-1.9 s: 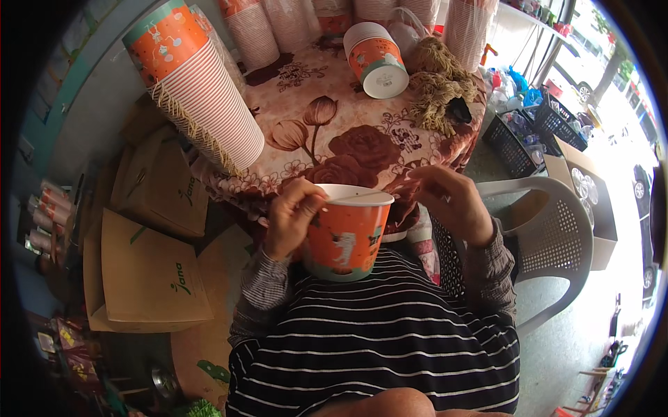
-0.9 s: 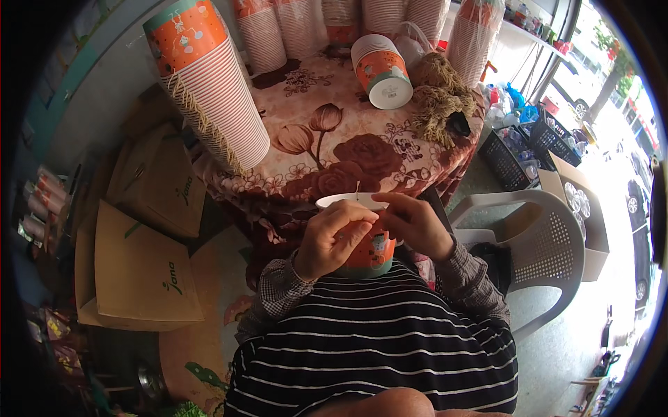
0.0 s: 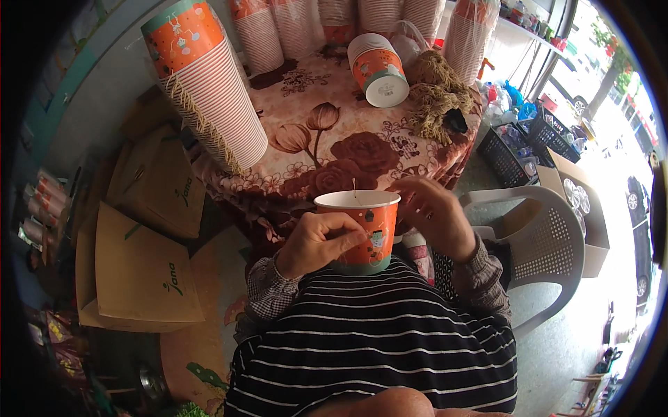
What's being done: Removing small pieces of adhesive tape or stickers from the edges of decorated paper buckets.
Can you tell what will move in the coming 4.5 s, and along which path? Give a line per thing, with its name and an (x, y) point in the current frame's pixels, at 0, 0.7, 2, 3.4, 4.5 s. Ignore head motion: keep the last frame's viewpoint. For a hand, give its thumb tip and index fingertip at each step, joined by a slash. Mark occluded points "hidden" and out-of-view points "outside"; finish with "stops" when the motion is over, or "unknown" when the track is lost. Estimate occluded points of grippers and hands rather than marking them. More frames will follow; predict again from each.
piece of tan twine: (355, 189) (357, 189) (358, 188) (365, 207) (373, 214)
left hand: (363, 236)/(363, 236) (344, 208)/(355, 225) (364, 221)/(366, 209) (355, 212)/(358, 203) (366, 214)/(366, 216)
right hand: (402, 218)/(396, 192) (379, 228)/(381, 221) (378, 223)/(381, 219) (377, 218)/(378, 213) (390, 215)/(391, 206)

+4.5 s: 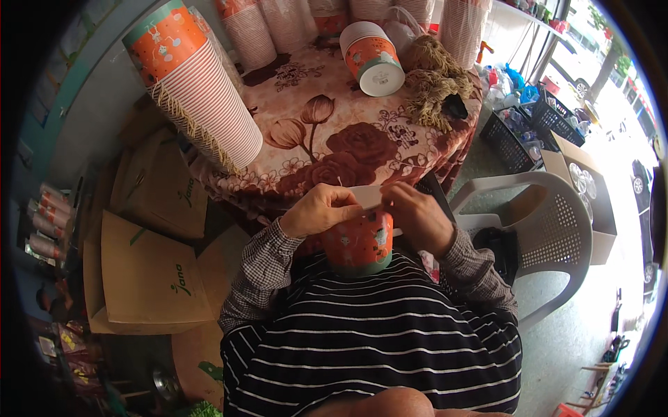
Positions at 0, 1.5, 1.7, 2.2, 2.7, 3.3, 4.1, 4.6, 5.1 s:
piece of tan twine: (371, 208) (359, 196) (344, 183) (360, 195) (365, 192) (351, 198) stops
left hand: (363, 210)/(364, 211) (362, 204)/(357, 196) (354, 201)/(355, 200) (352, 199)/(355, 201) (348, 201)/(348, 195) (349, 205)/(351, 188) (345, 198)/(347, 192) (350, 205)/(349, 197) (347, 199)/(344, 196)
right hand: (388, 210)/(388, 200) (368, 187)/(368, 176) (382, 176)/(376, 171) (372, 195)/(369, 189) (387, 180)/(389, 180) (357, 211)/(360, 203) (360, 205)/(355, 195) (358, 209)/(359, 203) (358, 209)/(362, 205)

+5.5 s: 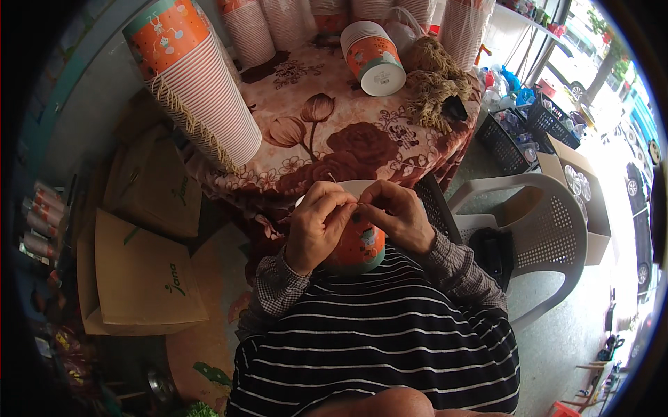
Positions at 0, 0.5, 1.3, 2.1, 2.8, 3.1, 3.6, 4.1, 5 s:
right hand: (362, 209)/(364, 205) (363, 210)/(365, 205) (360, 211)/(364, 200) (365, 205)/(364, 196) (368, 199)/(366, 196) (366, 201)/(363, 200) (369, 200)/(368, 199) (374, 194)/(374, 190) (378, 189)/(379, 185)

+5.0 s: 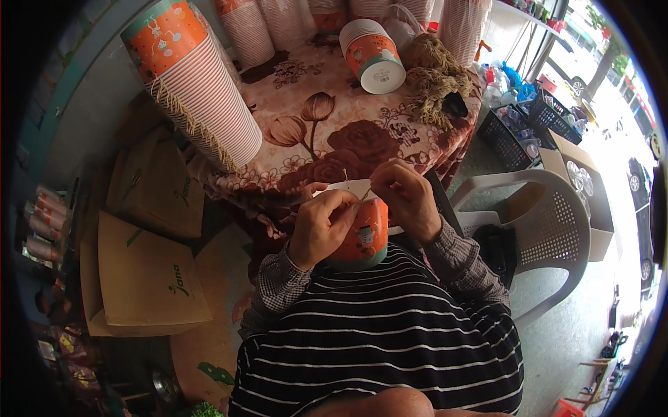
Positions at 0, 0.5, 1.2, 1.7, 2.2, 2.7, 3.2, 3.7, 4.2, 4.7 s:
orange decorated paper bucket: (358, 228) (358, 230) (363, 228) (368, 224) (370, 228) (370, 227) (372, 229) (369, 229) (367, 222) (351, 227)
piece of tan twine: (365, 195) (362, 195) (362, 203) (373, 191) (353, 197) (357, 199) (358, 196) (362, 195) (375, 198) (358, 228)
left hand: (359, 207)/(357, 202) (355, 201)/(354, 196) (355, 206)/(352, 203) (347, 199)/(344, 198) (350, 201)/(353, 195) (351, 203)/(349, 195) (354, 207)/(353, 199) (356, 205)/(355, 200) (349, 207)/(350, 199) (323, 232)/(327, 221)
right hand: (377, 187)/(378, 183) (368, 203)/(358, 182) (373, 199)/(371, 187) (415, 176)/(411, 167) (369, 202)/(362, 198) (366, 194)/(364, 188) (355, 181)/(351, 177) (361, 178)/(356, 176) (418, 189)/(413, 188) (406, 231)/(403, 229)

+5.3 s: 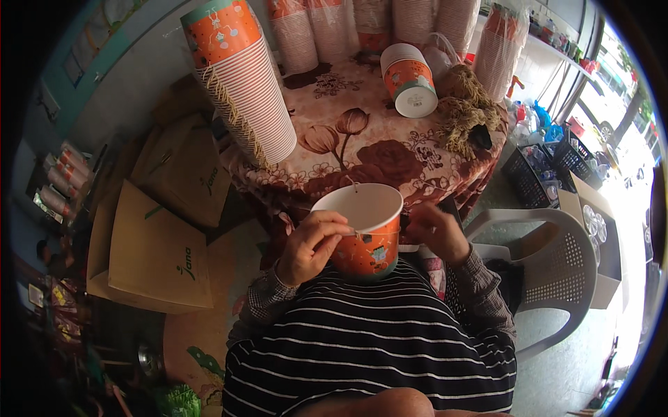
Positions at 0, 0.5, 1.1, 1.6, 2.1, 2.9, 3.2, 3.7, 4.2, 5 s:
orange decorated paper bucket: (361, 230) (367, 218) (372, 210) (396, 192) (383, 132) (209, 12) (215, 26) (216, 29) stops
piece of tan twine: (372, 231) (387, 241) (392, 237) hidden hidden (184, 53) (198, 66) (198, 68) hidden hidden
left hand: (338, 234)/(346, 226) (319, 221)/(321, 208) (319, 215)/(318, 198) (393, 226)/(397, 216) (336, 123)/(332, 117) (176, 46)/(176, 46) (184, 61)/(184, 62) (189, 68)/(189, 67) (195, 7)/(180, 7) (202, 7)/(184, 8)
right hand: (413, 234)/(410, 219) (414, 230)/(414, 217) (419, 225)/(421, 214) (412, 227)/(417, 214) (427, 225)/(434, 205) (396, 240)/(389, 222) (391, 242)/(384, 227) (389, 243)/(383, 230) (388, 247)/(381, 233) (386, 248)/(378, 236)

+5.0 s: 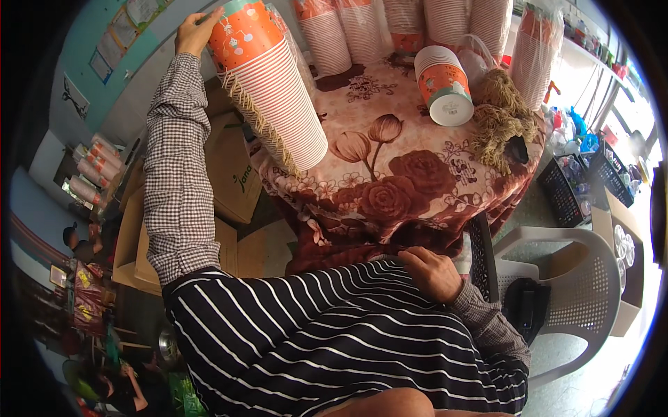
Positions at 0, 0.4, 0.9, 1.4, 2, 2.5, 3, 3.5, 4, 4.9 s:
orange decorated paper bucket: (446, 94) (446, 94) (446, 94) (452, 93) (455, 105) (513, 128) (380, 145) (364, 146) (392, 113) (385, 122)
short stack of orange paper buckets: (436, 58) (436, 58) (436, 58) (436, 58) (421, 71) (424, 84) stops
piece of tan twine: hidden hidden hidden hidden hidden hidden hidden (493, 125) (494, 121) (411, 205)
left hand: (221, 12)/(204, 13) (222, 13)/(192, 10) (369, 153)/(368, 141) (382, 163)/(381, 157) (425, 92)/(417, 87) (429, 92)/(434, 103) (346, 137)/(352, 127) (331, 132)/(332, 122) (360, 107)/(362, 103) (399, 202)/(406, 200)
right hand: (412, 267)/(405, 255) (416, 262)/(413, 247) (454, 126)/(464, 113) (475, 112)/(479, 106) (489, 118)/(486, 112) (516, 158)/(514, 144) (488, 149)/(487, 144) (498, 131)/(498, 129) (497, 123)/(498, 121) (421, 188)/(420, 189)

